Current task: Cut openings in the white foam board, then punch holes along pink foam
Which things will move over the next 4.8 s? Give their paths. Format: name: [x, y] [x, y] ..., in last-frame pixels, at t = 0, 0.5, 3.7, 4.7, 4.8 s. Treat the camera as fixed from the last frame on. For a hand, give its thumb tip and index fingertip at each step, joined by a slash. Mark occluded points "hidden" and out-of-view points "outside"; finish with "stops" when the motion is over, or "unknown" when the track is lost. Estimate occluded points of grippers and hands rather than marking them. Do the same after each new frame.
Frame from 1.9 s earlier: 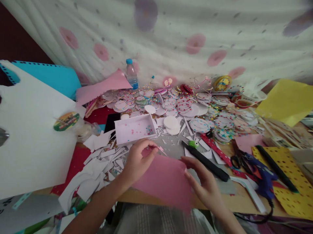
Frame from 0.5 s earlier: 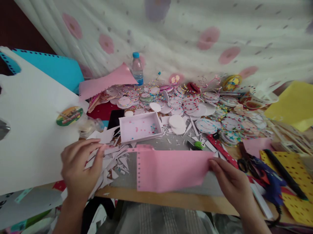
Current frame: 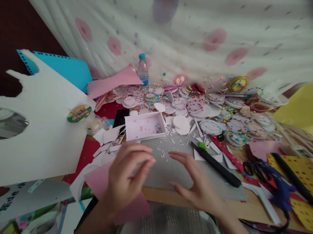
pink foam sheet with punched edge: [117, 194] [142, 173] hidden [192, 171] [191, 171]
small green craft punch: [202, 146] [202, 146] [206, 144] [184, 141] [182, 142]
left hand: [146, 158]/[153, 158] [192, 185]/[189, 158] unknown
right hand: [172, 181]/[169, 159] [171, 163]/[169, 168] [211, 145]/[202, 143] [182, 150]/[179, 139] [180, 153]/[178, 142]

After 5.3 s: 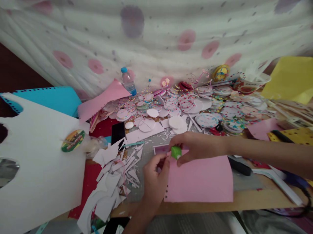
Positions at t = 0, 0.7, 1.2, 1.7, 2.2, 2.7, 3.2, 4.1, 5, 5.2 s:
pink foam sheet with punched edge: [200, 178] [202, 182] [201, 183] [199, 185] [196, 184] [195, 184] [194, 186] [192, 186] [195, 194] [193, 189]
left hand: [169, 158]/[171, 157] [170, 158]/[173, 157] [171, 158]/[170, 153] [182, 163]/[175, 151] [169, 160]/[170, 160] [163, 160]/[165, 162] [184, 168]/[173, 152] [162, 157]/[165, 164] [183, 166]/[176, 155] [181, 163]/[175, 151]
right hand: [179, 165]/[172, 155] [183, 168]/[178, 158] [180, 165]/[178, 157] [180, 159]/[178, 158] [178, 161]/[176, 154] [179, 165]/[176, 155] [179, 163]/[175, 157] [182, 170]/[179, 158] [181, 162]/[179, 162] [180, 161]/[177, 160]

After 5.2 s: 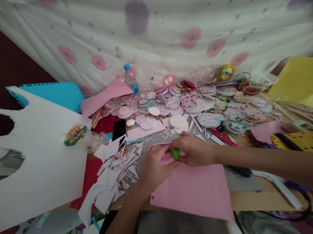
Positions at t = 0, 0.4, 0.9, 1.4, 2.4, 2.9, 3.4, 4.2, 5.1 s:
pink foam sheet with punched edge: [191, 187] [187, 187] [185, 187] [186, 186] [186, 188] [183, 185] [184, 188] [184, 188] [187, 192]
left hand: [180, 161]/[174, 149] [164, 154]/[167, 155] [182, 170]/[174, 146] [177, 165]/[173, 148] [178, 167]/[174, 151] [165, 158]/[170, 159] [164, 158]/[169, 158] [164, 158]/[169, 159] [184, 168]/[176, 144]
right hand: [179, 159]/[177, 159] [179, 168]/[176, 158] [180, 165]/[176, 160] [179, 163]/[174, 156] [180, 162]/[177, 160] [181, 166]/[177, 157] [180, 164]/[177, 158] stops

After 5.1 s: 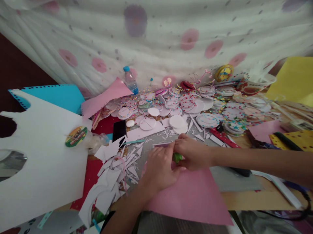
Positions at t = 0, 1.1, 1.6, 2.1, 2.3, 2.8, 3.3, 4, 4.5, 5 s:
pink foam sheet with punched edge: [186, 191] [183, 194] [181, 192] [183, 191] [179, 187] [177, 170] [178, 171] [188, 179] [184, 182] [189, 182]
small green craft punch: [178, 157] [178, 146] [188, 143] [192, 143] [187, 141] [199, 145] [191, 152] [176, 145] [172, 147] [160, 144]
left hand: [182, 168]/[175, 144] [165, 164]/[167, 166] [166, 165]/[168, 166] [166, 165]/[168, 166] [162, 163]/[165, 164] [167, 154]/[167, 158] [181, 156]/[178, 151] [179, 153]/[173, 143] [178, 152]/[174, 147] [164, 144]/[162, 144]
right hand: [179, 163]/[178, 161] [178, 140]/[176, 151] [192, 139]/[186, 149] [194, 141]/[190, 143] [186, 142]/[184, 142] [203, 158]/[188, 143] [197, 164]/[188, 153] [180, 156]/[174, 147] [178, 155]/[171, 145] [189, 146]/[180, 130]

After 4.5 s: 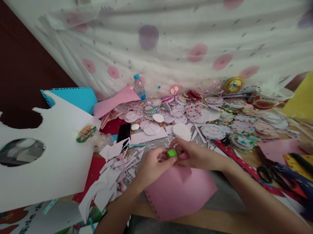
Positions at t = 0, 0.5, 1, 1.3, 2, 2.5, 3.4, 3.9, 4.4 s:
pink foam sheet with punched edge: [179, 190] [185, 191] [180, 187] [202, 173] [216, 206] [190, 190] [196, 192] [191, 191] [188, 191]
small green craft punch: [172, 154] [160, 149] [157, 150] [158, 151] [161, 151] [166, 152] [170, 155] [169, 156] [167, 156]
left hand: [177, 159]/[174, 154] [164, 150]/[162, 149] [159, 143]/[160, 148] [159, 140]/[162, 154] [159, 146]/[161, 152] [166, 146]/[165, 152] [175, 157]/[171, 153] [174, 158]/[169, 153] [172, 160]/[167, 154]
right hand: [177, 162]/[171, 152] [188, 154]/[182, 138] [190, 144]/[188, 147] [193, 144]/[191, 147] [179, 155]/[184, 161] [174, 150]/[176, 157] [175, 152]/[176, 157] [176, 155]/[180, 162] [175, 156]/[175, 162]

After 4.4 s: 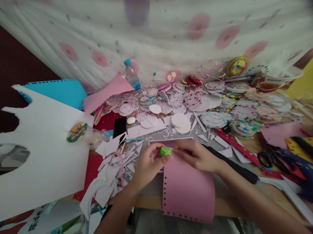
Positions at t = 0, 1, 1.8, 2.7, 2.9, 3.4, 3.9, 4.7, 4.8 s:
small green craft punch: [166, 151] [166, 152] [162, 150] [157, 156] [158, 156] [159, 155] [162, 155] stops
left hand: [172, 156]/[166, 149] [172, 154]/[169, 149] [170, 152]/[166, 147] [164, 161]/[160, 151] [164, 162]/[160, 151] [165, 161]/[161, 149] [168, 161]/[162, 150] [169, 158]/[165, 150] [167, 158]/[164, 150]
right hand: [174, 151]/[175, 156] [174, 152]/[175, 157] [174, 157]/[166, 144] [180, 148]/[183, 154] [180, 149]/[182, 155] [180, 148]/[179, 154] [179, 150]/[179, 156] [169, 167]/[164, 149] [166, 166]/[163, 152]

